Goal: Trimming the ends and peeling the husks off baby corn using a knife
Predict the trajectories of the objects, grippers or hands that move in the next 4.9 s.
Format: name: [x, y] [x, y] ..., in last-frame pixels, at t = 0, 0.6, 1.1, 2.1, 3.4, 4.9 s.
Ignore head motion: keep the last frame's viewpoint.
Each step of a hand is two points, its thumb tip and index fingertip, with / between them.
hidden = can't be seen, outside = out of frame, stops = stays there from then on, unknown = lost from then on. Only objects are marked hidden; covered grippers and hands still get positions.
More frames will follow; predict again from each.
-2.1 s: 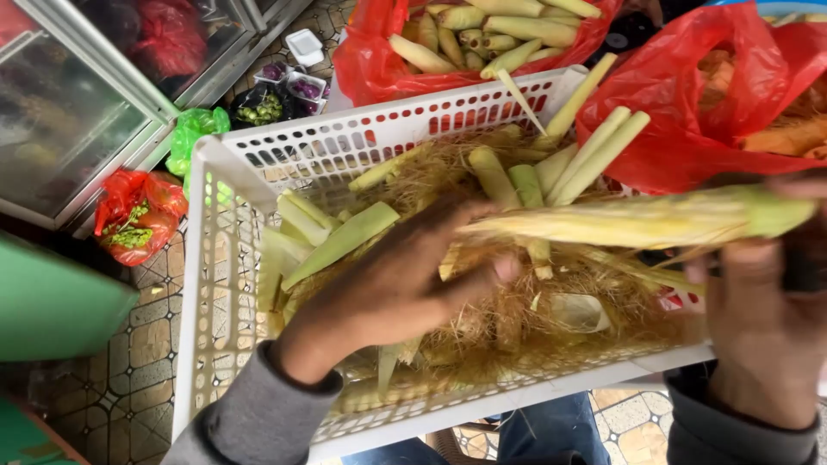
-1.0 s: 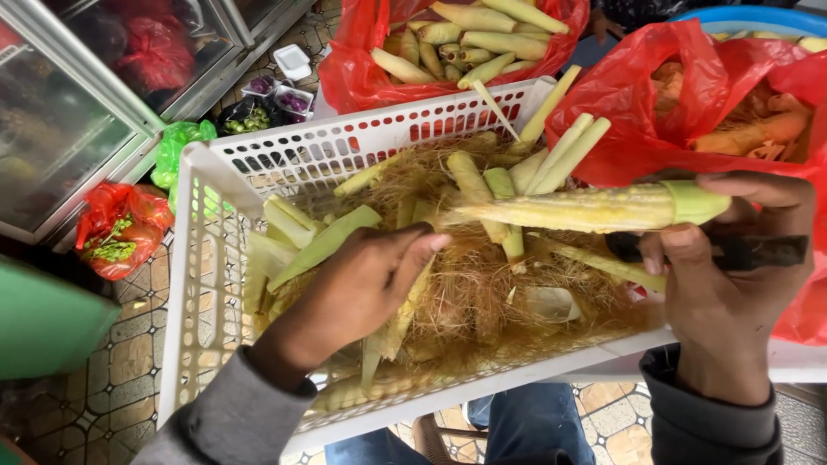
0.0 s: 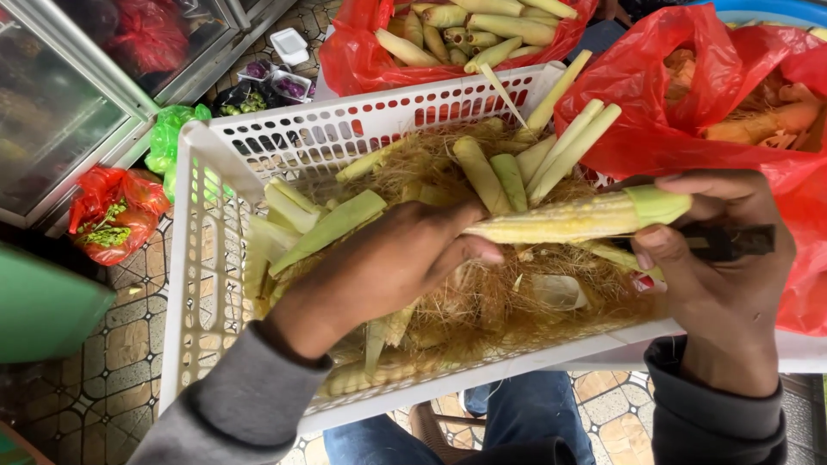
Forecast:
small black-handled knife: [711, 242] [744, 240] [735, 234] [740, 225] outside [639, 273]
baby corn with green base: [579, 217] [588, 209] [579, 216] [578, 204] outside hidden
left hand: [480, 254]/[461, 263] [437, 232]/[469, 238] [477, 259]/[474, 251] [461, 226]/[472, 230] [378, 235]/[374, 175] [457, 225]/[415, 106]
right hand: [644, 227]/[669, 192] [683, 224]/[689, 196] [669, 222]/[670, 195] [688, 197]/[685, 191] outside [659, 249]/[639, 241]

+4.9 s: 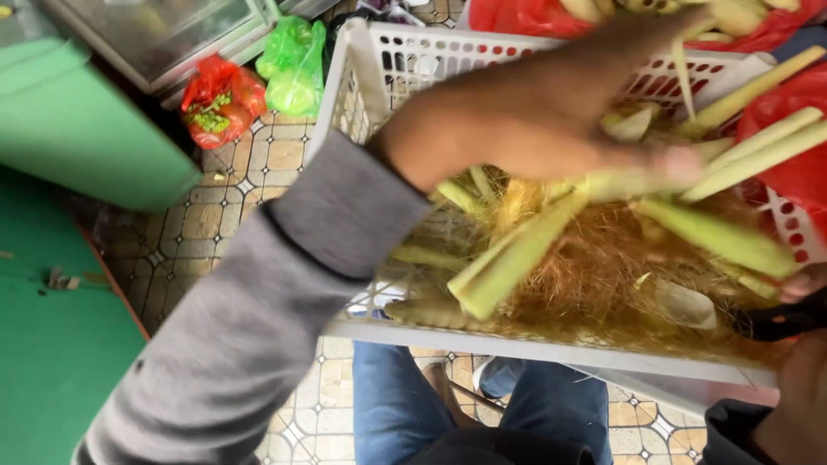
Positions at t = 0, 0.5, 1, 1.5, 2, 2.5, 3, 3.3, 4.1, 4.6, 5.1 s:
small black-handled knife: [782, 320] [788, 307] [795, 289] [807, 263] outside outside [813, 243] outside [825, 250] outside outside
small yellowish baby corn: hidden hidden [521, 111] [758, 184] [759, 249] [820, 171] [806, 206] [802, 207] [802, 190] [811, 190] [801, 126]
left hand: [668, 187]/[672, 34] [415, 246]/[428, 247] [473, 148]/[492, 127] [772, 228]/[806, 178] [753, 279]/[762, 233] outside [803, 242]/[816, 175] [755, 222]/[807, 165] [817, 210]/[813, 187] [815, 159]/[808, 235] [796, 151]/outside

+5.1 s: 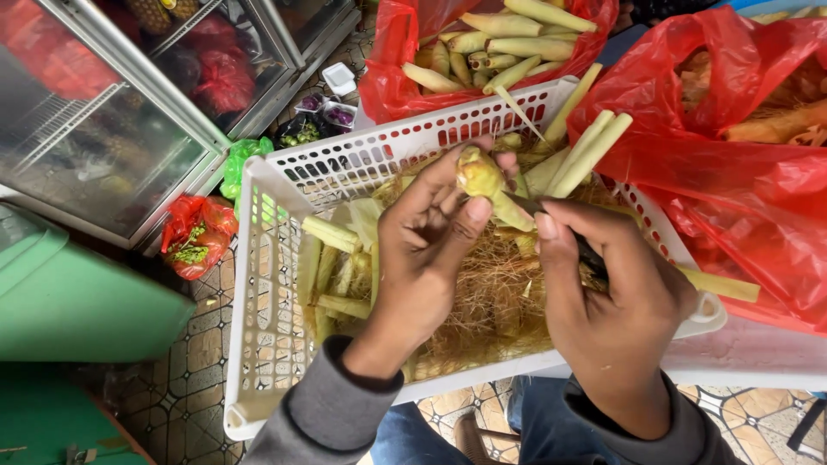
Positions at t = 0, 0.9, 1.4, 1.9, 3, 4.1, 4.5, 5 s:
small black-handled knife: [575, 243] [557, 232] [562, 238] [576, 262] [560, 261] [621, 212] [585, 20] [521, 92]
small yellowish baby corn: [488, 185] [481, 183] [424, 166] [485, 194] [464, 186] [528, 220] [470, 60] [447, 120]
left hand: [491, 203]/[491, 152] [488, 206]/[480, 140] [410, 179]/[398, 109] [496, 217]/[472, 146] [471, 207]/[455, 145] [500, 219]/[519, 174] [418, 165]/[441, 114] [439, 145]/[477, 142]
right hand: [552, 221]/[556, 210] [540, 213]/[543, 200] [534, 215]/[532, 201] [559, 239]/[556, 225] [536, 239]/[532, 230] [554, 186]/[554, 163] [511, 11]/outside [464, 97]/[458, 86]

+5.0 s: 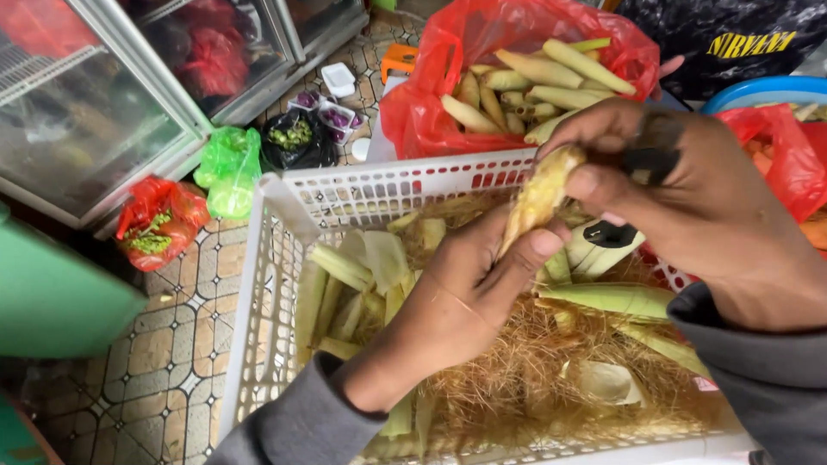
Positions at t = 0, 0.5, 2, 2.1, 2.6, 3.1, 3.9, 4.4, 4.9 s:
small black-handled knife: [633, 187] [668, 168] hidden [639, 220] [526, 205] [496, 255] [503, 278] [533, 272] [538, 271]
small yellowish baby corn: [539, 200] [557, 181] hidden hidden hidden hidden hidden hidden hidden
plump pale baby corn with dark tip: hidden hidden hidden hidden hidden [391, 442] [375, 447] [418, 304] [460, 282]
left hand: [547, 241]/[566, 227] [493, 230]/[526, 175] [370, 373]/[376, 351] [365, 357]/[369, 341] [367, 239]/[438, 200] [353, 300]/[376, 269] [398, 462]/outside [411, 311]/[426, 283] [453, 301]/[481, 233]
right hand: [566, 180]/[548, 159] [603, 146]/[576, 129] unknown

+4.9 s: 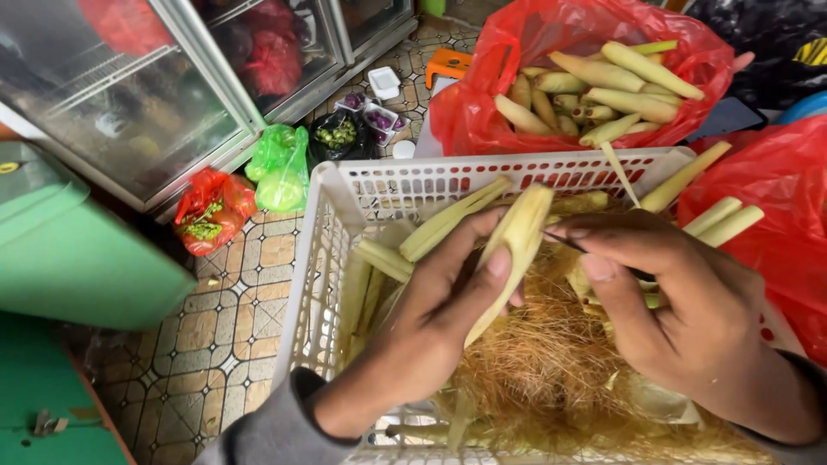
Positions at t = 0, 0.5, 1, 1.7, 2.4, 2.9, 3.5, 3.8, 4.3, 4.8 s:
small black-handled knife: [588, 251] [552, 262] [550, 249] [544, 253] [551, 262] [554, 253] [550, 263] [553, 262] [546, 269] [543, 258]
plump pale baby corn with dark tip: [508, 258] [507, 246] [508, 244] [507, 246] [507, 248] [502, 236] [510, 244] [511, 249] [503, 245] [494, 241]
left hand: [506, 267]/[532, 212] [525, 281]/[509, 219] [534, 285]/[500, 232] [537, 285]/[499, 234] [535, 280]/[505, 222] [525, 293]/[494, 202] [525, 292]/[504, 205] [501, 279]/[502, 211] [528, 296]/[525, 202] [535, 285]/[486, 240]
right hand: [587, 262]/[584, 241] [566, 276]/[564, 259] [561, 263]/[557, 244] [550, 268]/[552, 250] [559, 278]/[566, 255] [562, 268]/[568, 251] [560, 278]/[564, 258] [562, 278]/[566, 256] [564, 287]/[561, 267] [553, 274]/[556, 256]

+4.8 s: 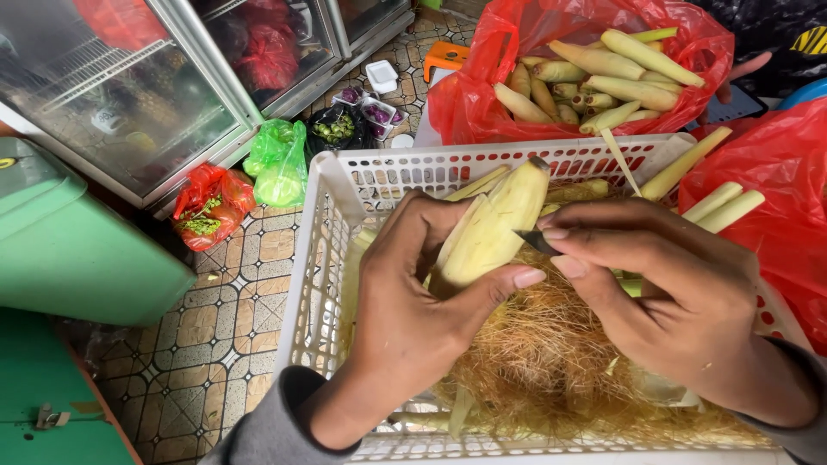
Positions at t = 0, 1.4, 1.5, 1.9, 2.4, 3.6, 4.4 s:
small black-handled knife: [543, 243] [544, 254] [547, 261] [552, 262] [547, 269] [574, 282] [548, 272]
plump pale baby corn with dark tip: [494, 227] [505, 235] [510, 243] [500, 274] [478, 286] [483, 250] [444, 218]
left hand: [535, 270]/[485, 226] [517, 275]/[505, 217] [516, 280]/[512, 212] [491, 269]/[546, 252] [460, 256]/[511, 312] [499, 281]/[489, 208] [463, 252]/[449, 193]
right hand: [553, 259]/[556, 241] [565, 268]/[558, 250] [567, 271]/[557, 253] [580, 271]/[564, 252] [569, 282]/[560, 259] [563, 282]/[560, 256] [549, 275]/[541, 257]

